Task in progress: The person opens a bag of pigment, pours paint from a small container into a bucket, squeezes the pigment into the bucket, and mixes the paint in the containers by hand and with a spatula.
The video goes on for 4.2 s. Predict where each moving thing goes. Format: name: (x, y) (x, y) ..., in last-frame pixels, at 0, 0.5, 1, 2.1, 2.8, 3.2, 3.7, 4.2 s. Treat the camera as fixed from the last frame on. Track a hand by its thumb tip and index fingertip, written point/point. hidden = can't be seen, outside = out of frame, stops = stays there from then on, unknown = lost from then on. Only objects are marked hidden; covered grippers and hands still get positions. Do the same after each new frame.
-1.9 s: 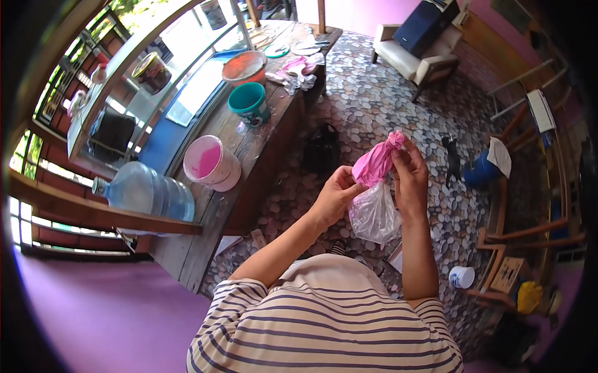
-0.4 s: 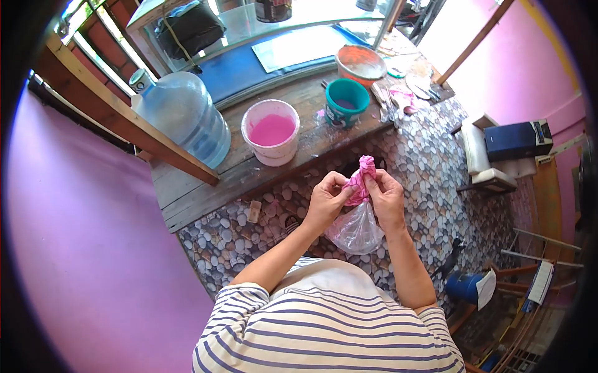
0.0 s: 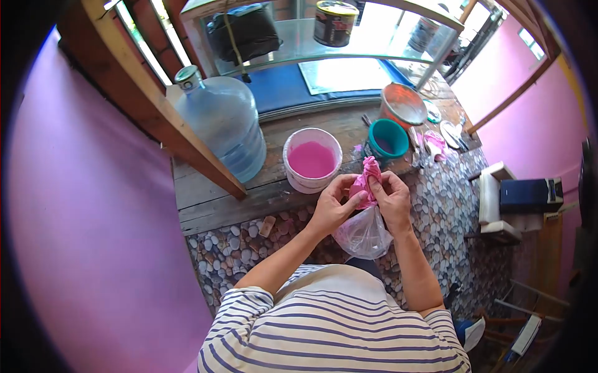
clear plastic bag of pink pigment: (365, 200) (313, 174) (302, 177) (316, 165) (323, 156) (323, 155) (327, 145) (337, 158)
left hand: (361, 191)/(362, 188) (299, 175)/(296, 170) (292, 168)/(288, 162) (302, 157)/(297, 151) (311, 146)/(308, 140) (309, 144)/(306, 137) (326, 147)/(325, 138) (329, 144)/(327, 139)
right hand: (373, 179)/(371, 183) (315, 156)/(316, 153) (304, 165)/(304, 158) (318, 154)/(314, 145) (319, 142)/(316, 137) (324, 134)/(320, 130) (330, 147)/(326, 137) (336, 144)/(328, 142)

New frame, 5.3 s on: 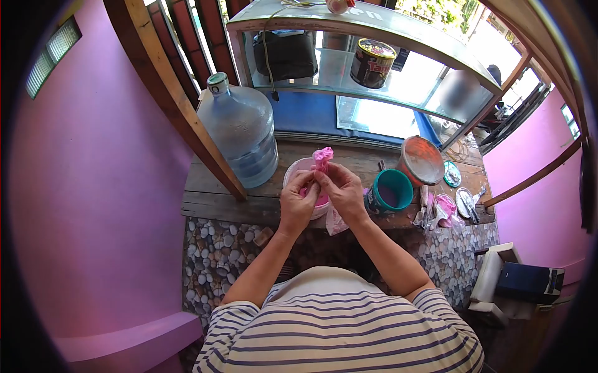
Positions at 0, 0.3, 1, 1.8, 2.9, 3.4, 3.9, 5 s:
clear plastic bag of pink pigment: (321, 172) (322, 168) (316, 177) (319, 180) (322, 182) (329, 183) stops
left hand: (318, 182)/(319, 174) (317, 177)/(312, 162) (310, 165)/(317, 160) (309, 165)/(320, 162) (316, 175)/(321, 168) (322, 180)/(324, 171) (322, 179)/(326, 174) (323, 178)/(327, 176)
right hand: (319, 175)/(318, 162) (324, 170)/(324, 156) (318, 187)/(320, 177) (320, 193)/(320, 181) (327, 182)/(324, 176) (327, 184)/(326, 178) (329, 186)/(330, 179) (332, 177)/(332, 175)

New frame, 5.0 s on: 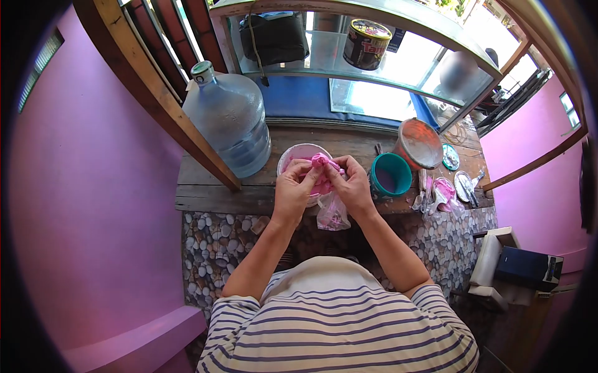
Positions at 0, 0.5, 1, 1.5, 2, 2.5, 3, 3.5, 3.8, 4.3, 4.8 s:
clear plastic bag of pink pigment: (324, 175) (324, 169) (324, 168) (323, 175) (315, 172) (319, 171) (316, 171) (319, 170) (318, 172) (311, 174) (313, 176)
left hand: (318, 167)/(322, 165) (308, 157)/(313, 155) (295, 149)/(305, 144) (312, 175)/(316, 170) (303, 175)/(310, 172) (318, 183)/(320, 179) (317, 186)/(319, 185) (321, 189)/(319, 186) (323, 188)/(324, 183) (317, 184)/(317, 174) (321, 186)/(319, 176)
right hand: (327, 166)/(327, 163) (328, 162)/(326, 162) (336, 157)/(331, 159) (330, 166)/(330, 163) (320, 158)/(322, 152) (323, 152)/(324, 146) (322, 151)/(319, 144) (323, 148)/(325, 142) (321, 151)/(322, 145) (315, 163)/(317, 156) (319, 169)/(321, 158)

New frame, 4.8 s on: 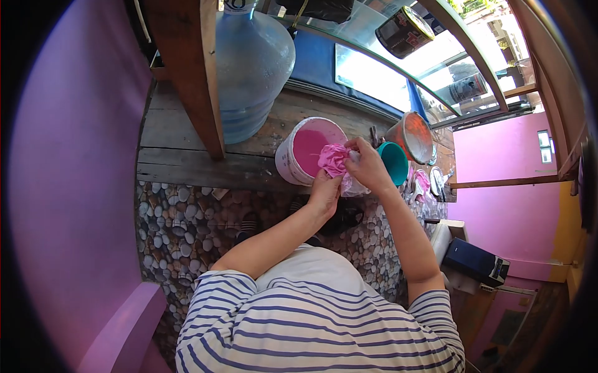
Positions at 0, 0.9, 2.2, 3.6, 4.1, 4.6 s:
clear plastic bag of pink pigment: (336, 162) (331, 165) (331, 162) (330, 155) (330, 151) (327, 151)
left hand: (344, 174)/(341, 162) (326, 167)/(338, 162) (349, 167)/(352, 168) (359, 172)/(353, 165) (360, 171)/(356, 167) (357, 172)/(354, 170)
right hand: (349, 157)/(351, 145) (338, 170)/(345, 160) (336, 165)/(344, 170) (333, 160)/(338, 162) (331, 156)/(335, 157) (329, 161)/(331, 165)

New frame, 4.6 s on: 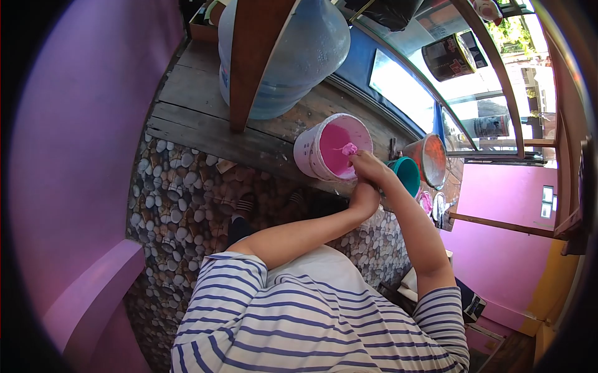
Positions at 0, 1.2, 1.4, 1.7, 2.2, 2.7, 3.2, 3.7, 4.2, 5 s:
clear plastic bag of pink pigment: (350, 151) (349, 148) (349, 147) (350, 147) (353, 154) (358, 161) (357, 161) (358, 158) (355, 156) (354, 154)
left hand: (375, 179)/(372, 177) (380, 179)/(376, 175) (381, 178)/(377, 172) (378, 178)/(373, 172) (370, 173)/(369, 177) stops
right hand: (351, 161)/(351, 165) (349, 150)/(351, 152) (348, 147)/(351, 152) (351, 144)/(352, 150) (351, 146)/(352, 161) (369, 165)/(363, 169) (365, 166)/(360, 168) (358, 166)/(353, 172) (356, 160)/(349, 167) (353, 161)/(350, 167)

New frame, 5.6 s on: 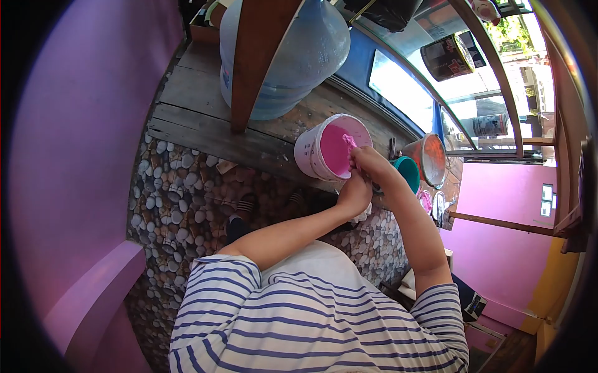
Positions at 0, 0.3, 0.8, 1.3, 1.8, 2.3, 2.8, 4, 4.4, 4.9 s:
clear plastic bag of pink pigment: (352, 149) (357, 159) (361, 165) (362, 165) (363, 169) (362, 167) (361, 167) (352, 156) (355, 158) (355, 160)
right hand: (352, 152)/(348, 160) (352, 146)/(350, 154) (353, 141)/(352, 150) (352, 141)/(350, 151) (352, 140)/(350, 150) (351, 138)/(353, 149) (350, 138)/(348, 150) (364, 155)/(356, 158) (358, 167)/(350, 172) (357, 160)/(350, 166)

